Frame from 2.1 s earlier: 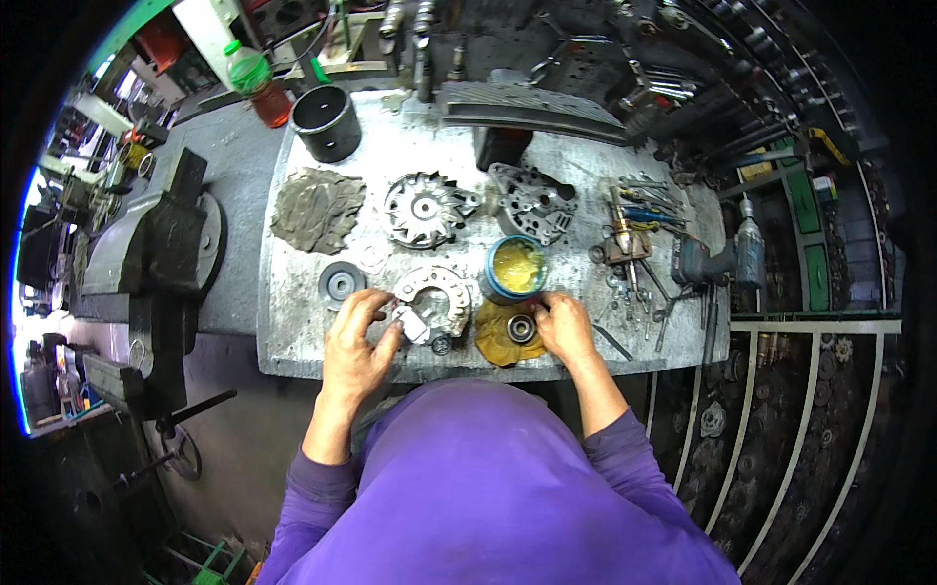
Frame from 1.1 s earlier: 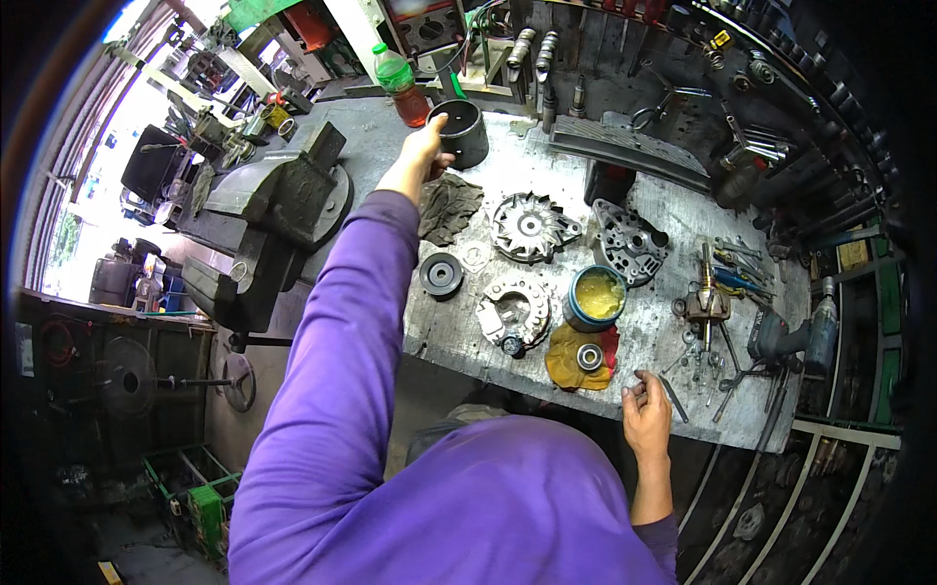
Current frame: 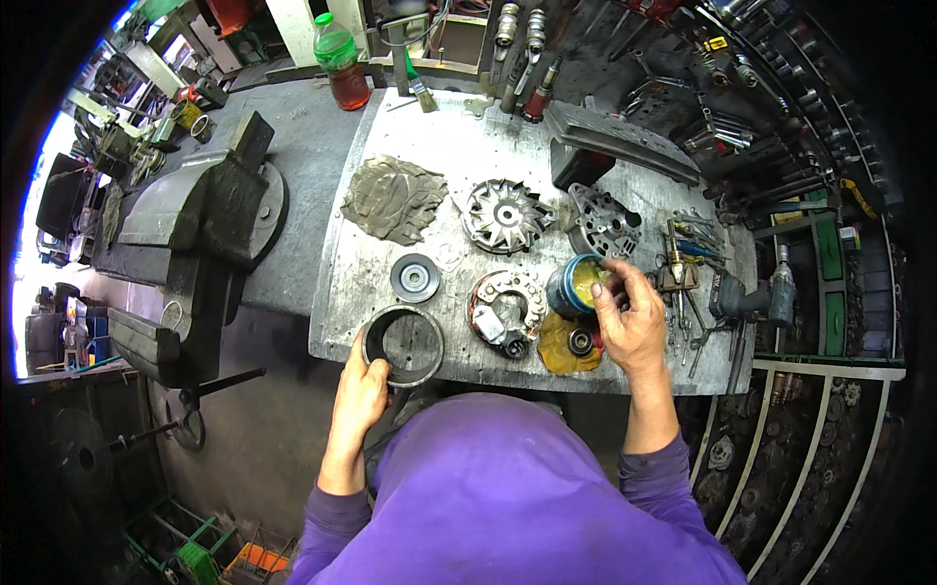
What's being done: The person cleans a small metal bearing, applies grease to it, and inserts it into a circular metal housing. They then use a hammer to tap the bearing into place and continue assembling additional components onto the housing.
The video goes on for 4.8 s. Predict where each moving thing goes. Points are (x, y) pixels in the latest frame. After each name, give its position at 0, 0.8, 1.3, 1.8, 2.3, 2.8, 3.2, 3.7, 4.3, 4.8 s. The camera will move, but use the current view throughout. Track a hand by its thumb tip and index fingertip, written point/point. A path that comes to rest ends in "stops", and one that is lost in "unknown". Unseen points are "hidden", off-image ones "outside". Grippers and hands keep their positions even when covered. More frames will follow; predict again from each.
dark metal cylinder sleeve: (403, 347) (423, 318) (423, 318) (423, 318) (423, 318) hidden hidden hidden hidden hidden
metal alternator fan: (505, 216) (500, 210) (619, 231) (612, 224) stops
round silver spoked housing: (527, 224) (527, 224) (527, 224) (501, 216) (479, 213) (410, 324) (421, 317) stops
small metal bearing: (581, 342) (581, 342) (581, 342) (581, 342) (581, 342) (580, 341) (579, 340) (587, 334) (441, 319) (437, 313)
left hand: (379, 363)/(375, 325) (345, 396)/(325, 388) (392, 480)/(391, 483) (367, 413)/(367, 412) (384, 443)/(386, 443) (369, 412)/(372, 412) (375, 433)/(376, 434) (382, 406)/(381, 403) (358, 425)/(356, 422) (340, 412)/(340, 409)
right hand: (593, 287)/(603, 263) (514, 238)/(504, 228) (643, 224)/(635, 222) (531, 239)/(529, 187) (486, 264)/(473, 161) (440, 371)/(380, 283) (598, 367)/(587, 341) (597, 344)/(579, 338) (491, 357)/(447, 312) (478, 345)/(444, 308)

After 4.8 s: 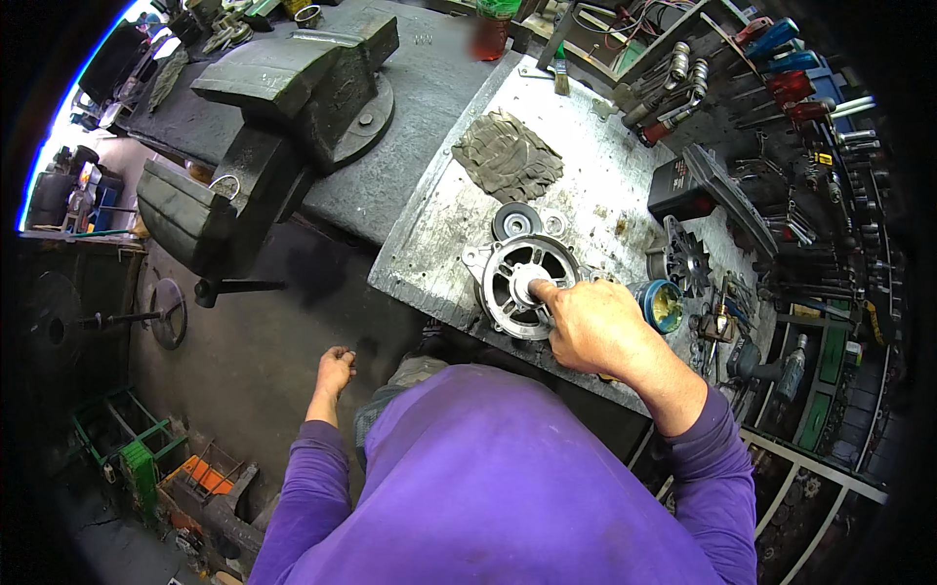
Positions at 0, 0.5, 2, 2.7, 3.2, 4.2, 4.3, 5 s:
ball-peen hammer: hidden hidden hidden (767, 416) (738, 400) (742, 406) (706, 390) (545, 258)
left hand: (351, 352)/(351, 349) (370, 339)/(364, 330) (512, 297)/(509, 264) (367, 413)/(361, 409) (370, 356)/(368, 351) (379, 277)/(367, 257) (439, 266)/(428, 236) (498, 250)/(495, 236)
right hand: (567, 329)/(539, 283) (563, 335)/(540, 286) (526, 298)/(525, 261) (614, 384)/(630, 356) (726, 404)/(739, 400) (727, 407)/(720, 410) (692, 388)/(690, 382) (527, 271)/(550, 259)

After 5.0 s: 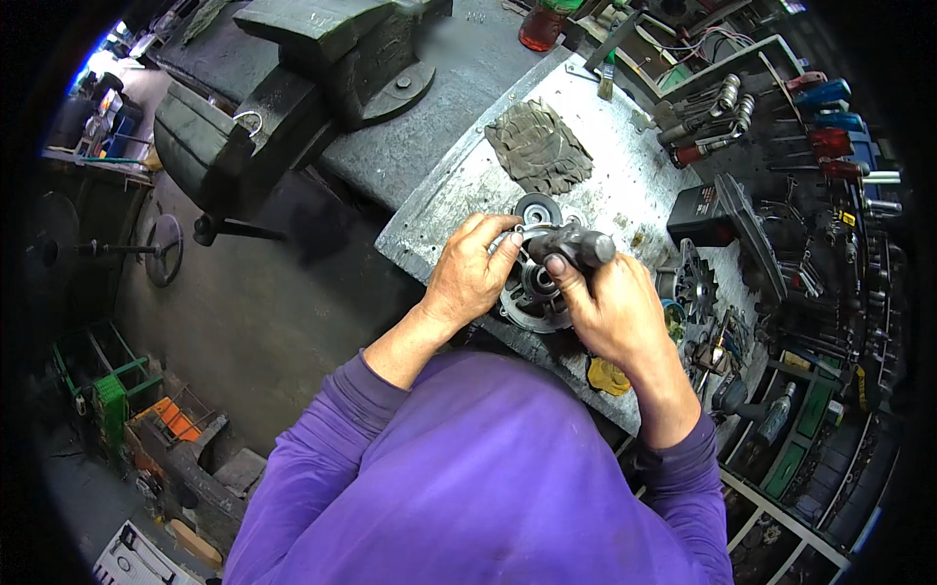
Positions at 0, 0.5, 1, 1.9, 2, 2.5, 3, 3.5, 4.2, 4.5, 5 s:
ball-peen hammer: (574, 250) (595, 247) (597, 306) (548, 281) (549, 286) (608, 287) (589, 241) (589, 287) (587, 277) (602, 286) (611, 306)
left hand: (517, 237)/(515, 222) (517, 238)/(517, 224) (515, 233)/(514, 220) (512, 239)/(514, 226) (512, 238)/(514, 225) (513, 232)/(513, 220) (510, 234)/(510, 221) (513, 236)/(515, 221) (515, 239)/(515, 224) (509, 230)/(510, 218) (503, 219)/(504, 207)
right hand: (544, 262)/(567, 256) (566, 253)/(587, 254) (566, 317)/(593, 303) (523, 299)/(563, 284) (522, 303)/(563, 284) (569, 297)/(595, 283) (545, 254)/(573, 255) (556, 295)/(587, 290) (550, 290)/(585, 286) (554, 282)/(583, 280) (553, 274)/(577, 265)

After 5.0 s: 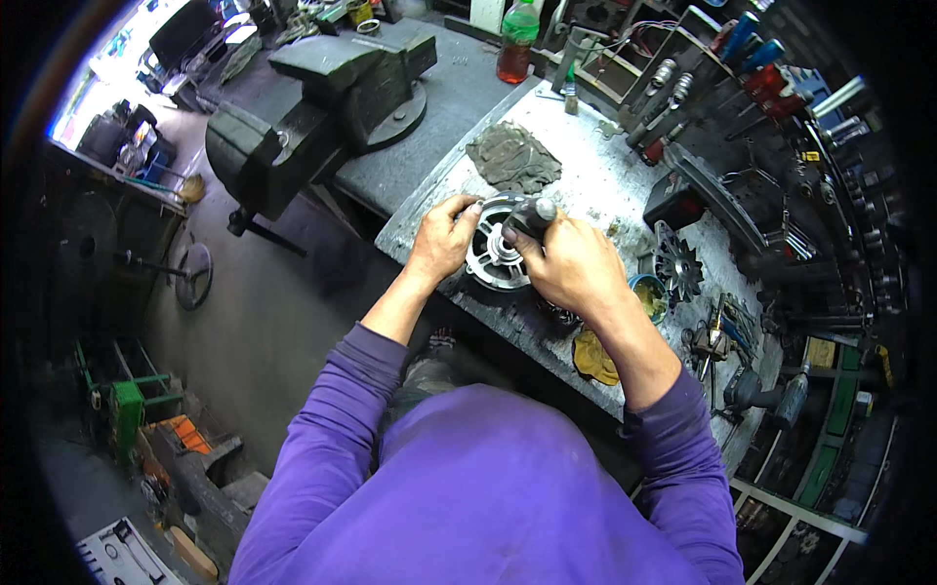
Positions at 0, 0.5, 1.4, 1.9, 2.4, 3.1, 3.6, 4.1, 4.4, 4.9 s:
round silver spoked housing: (505, 244) (518, 256) stops
ball-peen hammer: (531, 219) (535, 232) (525, 237) (529, 233) (540, 229) (543, 231) (550, 226) (517, 227) (534, 240) (543, 225)
right hand: (512, 239)/(541, 239) (520, 249)/(551, 248) (513, 259)/(548, 250) (519, 253)/(551, 247) (518, 251)/(548, 244) (528, 254)/(564, 250) (530, 249)/(556, 245) (511, 246)/(545, 238) (531, 261)/(565, 255) (524, 251)/(558, 239)

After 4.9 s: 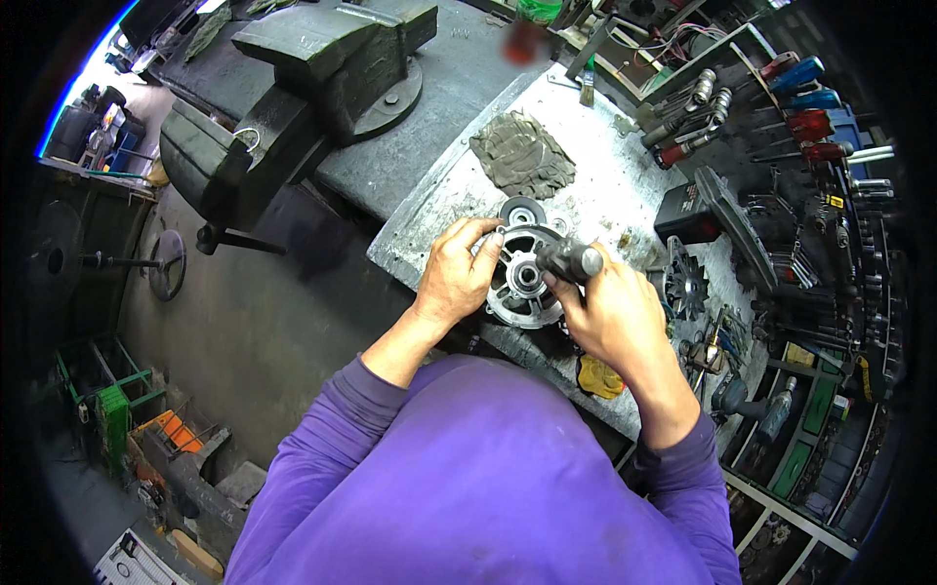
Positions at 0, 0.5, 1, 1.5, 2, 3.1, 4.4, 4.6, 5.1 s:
round silver spoked housing: (527, 275) (527, 276) (478, 256) (500, 266) (515, 271) (531, 275) stops
ball-peen hammer: (570, 262) (620, 355) (675, 460) (699, 455) (705, 460) stops
silver bearing retainer plate: (559, 225) (559, 225) (559, 225) (559, 225) (559, 225) (607, 213) (478, 253) (467, 248) (465, 247)
left hand: (498, 238)/(497, 227) (473, 238)/(475, 223) (409, 206)/(421, 198) (426, 218)/(429, 209) (443, 222)/(449, 216) (398, 231)/(399, 212) (466, 269)/(478, 225) (466, 266)/(467, 222) (465, 270)/(466, 225)
right hand: (544, 284)/(578, 267) (605, 367)/(604, 350) (671, 465)/(677, 461) (698, 458)/(699, 460) (690, 389)/(689, 375) (606, 225)/(615, 222) (655, 434)/(661, 429) (668, 419)/(673, 410) (689, 408)/(693, 404)

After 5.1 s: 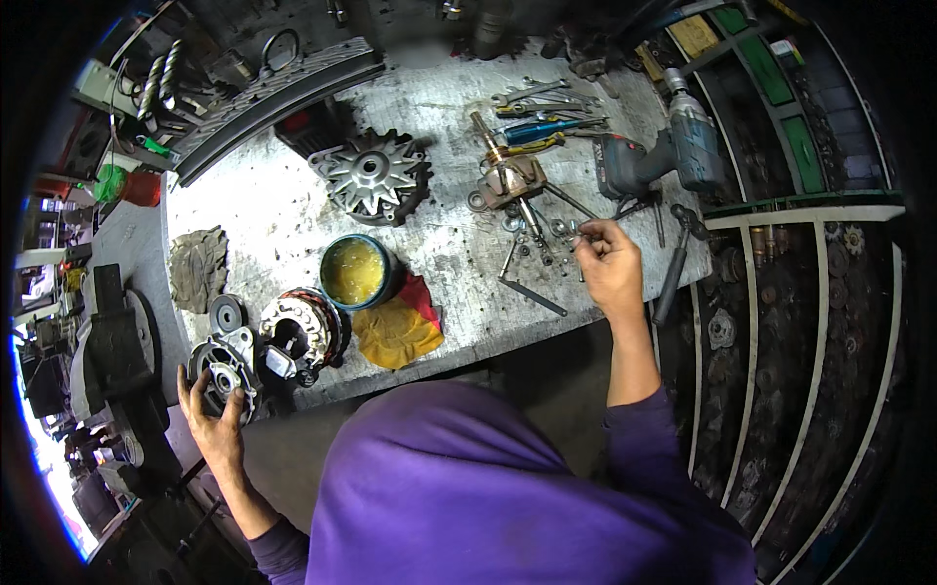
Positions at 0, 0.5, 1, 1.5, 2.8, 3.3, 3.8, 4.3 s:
silver bearing retainer plate: (224, 379) (242, 366) (244, 368) (246, 367) (250, 362) (252, 352) stops
small metal screw: (580, 240) (275, 361) (250, 364) (251, 352) hidden hidden hidden hidden
left hand: (235, 393)/(207, 371) (258, 383)/(222, 361) (259, 387)/(230, 349) (263, 384)/(229, 354) (272, 378)/(233, 347) (273, 366)/(241, 338) stops
right hand: (572, 242)/(574, 232) (288, 366)/(277, 352) (263, 368)/(248, 356) (260, 354)/(249, 344) (252, 355)/(255, 343) (260, 342)/(256, 323) (264, 339)/(263, 318) (266, 339)/(263, 319)

